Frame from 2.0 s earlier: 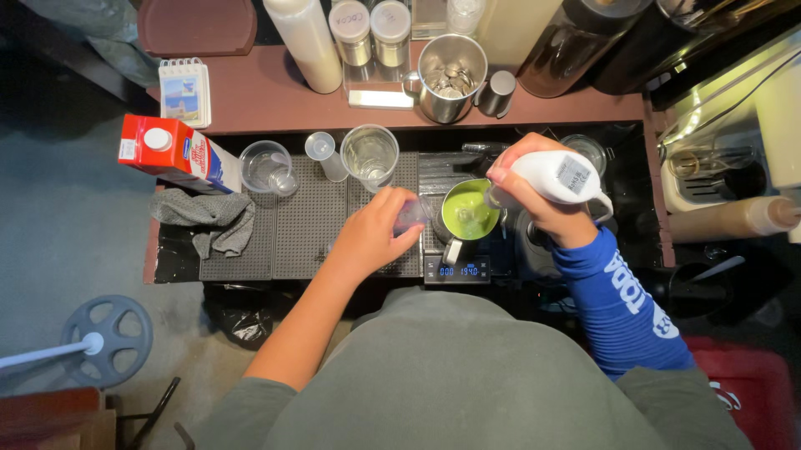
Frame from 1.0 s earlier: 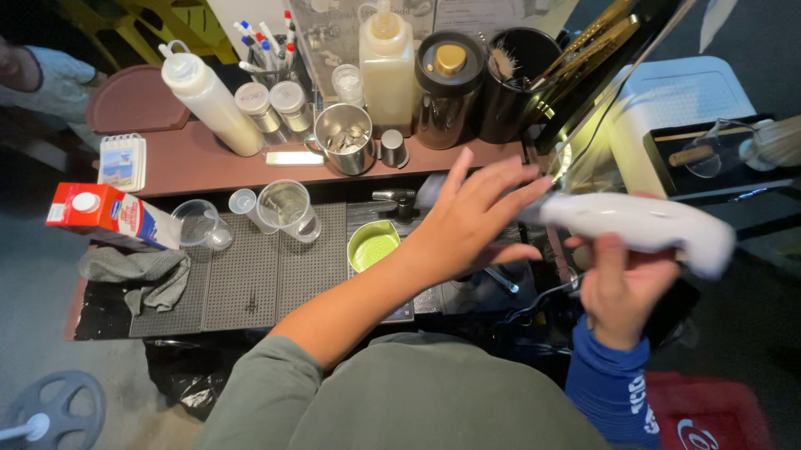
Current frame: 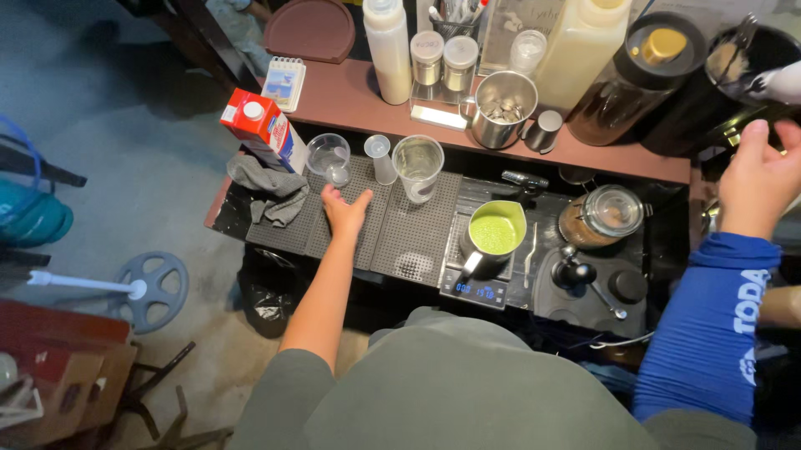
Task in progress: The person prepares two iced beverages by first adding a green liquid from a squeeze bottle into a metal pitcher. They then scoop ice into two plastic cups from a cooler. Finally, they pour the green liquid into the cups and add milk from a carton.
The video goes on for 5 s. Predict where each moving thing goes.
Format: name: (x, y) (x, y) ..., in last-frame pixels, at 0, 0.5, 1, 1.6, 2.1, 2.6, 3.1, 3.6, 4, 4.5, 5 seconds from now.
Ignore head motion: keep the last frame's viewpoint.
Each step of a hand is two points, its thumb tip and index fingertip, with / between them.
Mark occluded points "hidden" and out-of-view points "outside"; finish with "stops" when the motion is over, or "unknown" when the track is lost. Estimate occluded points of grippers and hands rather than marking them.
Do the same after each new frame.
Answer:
smaller clear plastic cup: (329, 159) (220, 151) (195, 181) outside outside outside outside outside outside outside outside
larger clear plastic cup: (418, 166) (332, 162) (190, 164) outside outside outside outside outside outside outside outside
left hand: (380, 173)/(324, 160) (239, 160)/(216, 149) (159, 145)/(232, 145) (305, 423)/outside outside outside outside outside outside outside outside
right hand: (759, 106)/outside (286, 171)/(306, 108) (75, 209)/(106, 170) outside outside outside outside outside outside outside outside

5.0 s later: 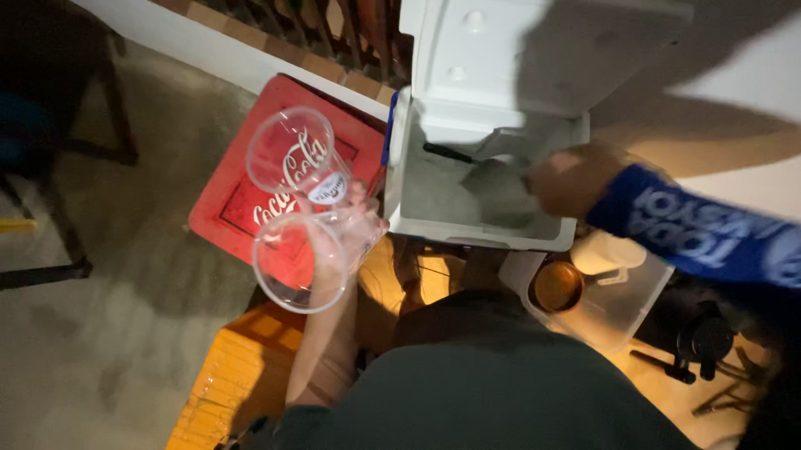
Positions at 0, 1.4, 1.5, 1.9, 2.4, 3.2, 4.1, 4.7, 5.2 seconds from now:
smaller clear plastic cup: (298, 156) (383, 133) (374, 131) (364, 139) (321, 150) (345, 217) (466, 217) (471, 256) (476, 321)
larger clear plastic cup: (309, 259) (374, 235) (364, 229) (364, 227) (348, 216) (356, 278) (408, 269) (403, 278) (400, 326)
metal ice scoop: (501, 191) (458, 188) (463, 187) (473, 190) (462, 186) (462, 172) (587, 162) (589, 166) (489, 193)
left hand: (292, 199)/(353, 189) (363, 184)/(411, 174) (361, 183)/(405, 174) (354, 189)/(408, 183) (299, 188)/(346, 181) (327, 211)/(327, 210) (414, 189)/(450, 191) (398, 229)/(441, 215) (412, 261)/(462, 261)
right hand: (546, 191)/(548, 187) (505, 172)/(512, 171) (506, 170)/(513, 168) (525, 189)/(534, 179) (520, 197)/(538, 182) (521, 181)/(536, 168) (706, 202)/(749, 185) (701, 227)/(726, 206) (551, 223)/(551, 206)

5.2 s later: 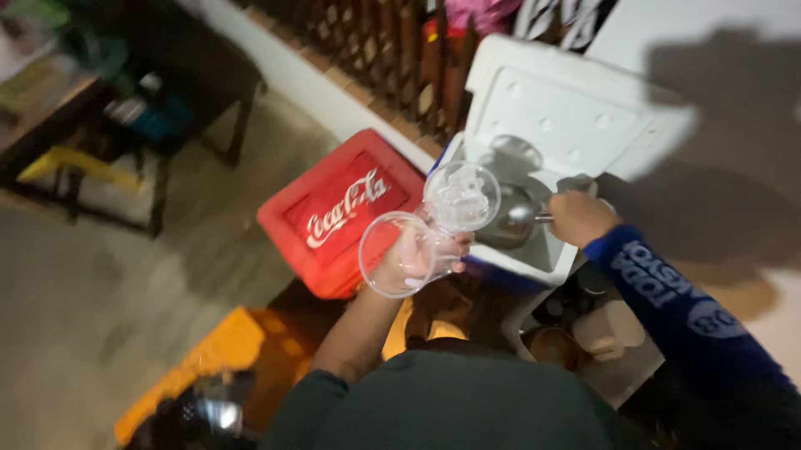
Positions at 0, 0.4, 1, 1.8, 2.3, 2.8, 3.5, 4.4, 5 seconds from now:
smaller clear plastic cup: (461, 199) (527, 397) outside outside hidden hidden hidden hidden hidden
larger clear plastic cup: (402, 254) (462, 386) outside outside (402, 345) (386, 149) (411, 181) (409, 174) (378, 178)
metal ice scoop: (507, 215) hidden hidden hidden (519, 200) (507, 198) (482, 198) (480, 218) (494, 205)
left hand: (428, 203)/(466, 211) (453, 325)/(506, 332) outside outside (445, 382)/(398, 327) (392, 170)/(399, 154) (405, 201)/(426, 188) (392, 187)/(427, 176) (363, 200)/(374, 152)
right hand: (548, 222)/(552, 213) (548, 383)/(479, 317) outside outside (556, 186)/(553, 168) (550, 200)/(557, 208) (507, 215)/(510, 212) (525, 210)/(532, 213) (545, 210)/(536, 192)

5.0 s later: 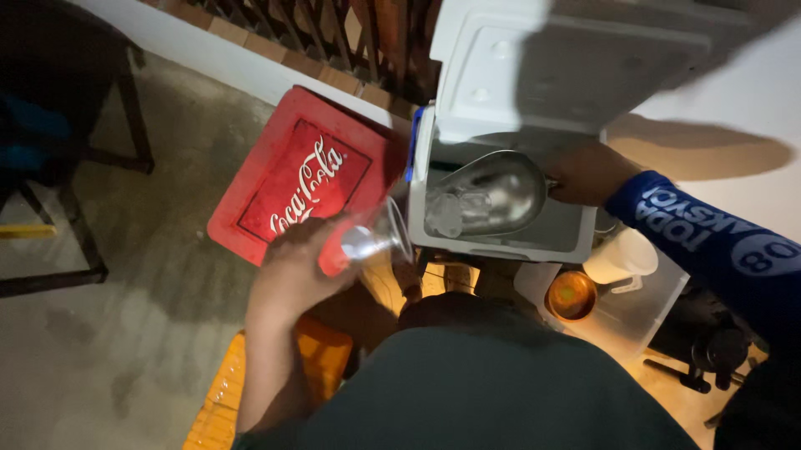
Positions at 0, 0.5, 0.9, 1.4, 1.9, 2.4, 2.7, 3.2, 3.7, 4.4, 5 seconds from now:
larger clear plastic cup: (365, 240) (425, 197) (393, 186) (374, 199) (382, 205) (417, 207) (415, 204) (403, 246) (419, 225) (502, 192) (338, 199)
metal ice scoop: (488, 195) (519, 167) (590, 146) (530, 174) (493, 191) (485, 202) (492, 200) (504, 205) (510, 197) (673, 146) (511, 193)
left hand: (358, 271)/(349, 211) (407, 234)/(398, 175) (403, 228)/(379, 177) (396, 243)/(373, 191) (405, 247)/(378, 193) (431, 245)/(401, 195) (427, 239)/(396, 193) (391, 282)/(383, 225) (409, 263)/(408, 201) (490, 236)/(479, 171) (384, 227)/(322, 185)
right hand: (548, 190)/(531, 168) (600, 167)/(608, 152) (670, 180)/(662, 172) (522, 214)/(524, 207) (535, 190)/(530, 178) (523, 203)/(511, 192) (549, 201)/(551, 188) (567, 208)/(557, 189) (577, 205)/(569, 188) (759, 171)/(757, 150) (535, 207)/(541, 203)

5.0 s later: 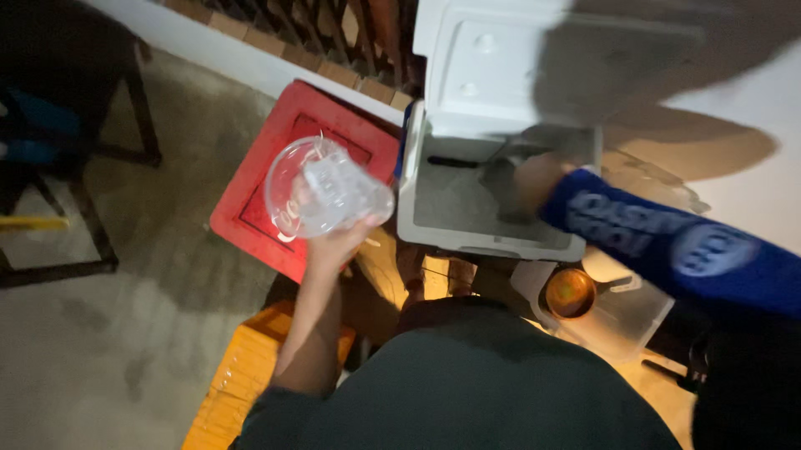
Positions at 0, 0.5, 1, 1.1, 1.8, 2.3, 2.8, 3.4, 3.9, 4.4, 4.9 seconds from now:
larger clear plastic cup: (325, 189) (318, 225) (337, 212) (336, 216) (327, 215) (341, 217) (372, 232) (419, 201) (459, 177) (410, 172) (354, 310)
metal ice scoop: (504, 184) (494, 178) (454, 151) (456, 159) (471, 182) (485, 189) (490, 193) (555, 167) (679, 198) (496, 191) (484, 212)
left hand: (371, 217)/(310, 175) (365, 247)/(318, 210) (383, 237)/(345, 201) (379, 239)/(339, 201) (371, 236)/(325, 202) (373, 248)/(331, 204) (370, 261)/(356, 211) (418, 237)/(397, 177) (472, 220)/(469, 150) (434, 217)/(396, 139) (405, 322)/(362, 287)
right hand: (528, 198)/(535, 194) (517, 179)/(521, 181) (482, 179)/(483, 177) (489, 182)/(494, 184) (505, 194)/(512, 184) (547, 193)/(551, 186) (551, 197)/(548, 178) (650, 175)/(649, 158) (756, 257)/(737, 225) (548, 197)/(557, 211) (626, 26)/outside

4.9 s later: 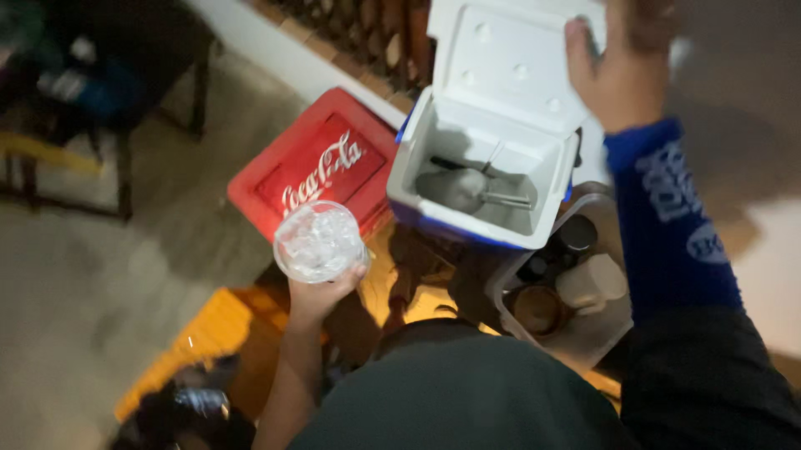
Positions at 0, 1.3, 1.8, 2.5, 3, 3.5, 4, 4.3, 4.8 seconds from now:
larger clear plastic cup: (320, 243) outside outside outside stops
left hand: (362, 269)/(334, 232) outside outside outside outside outside outside outside unknown
right hand: (578, 48)/(596, 10) outside outside outside outside outside outside outside outside

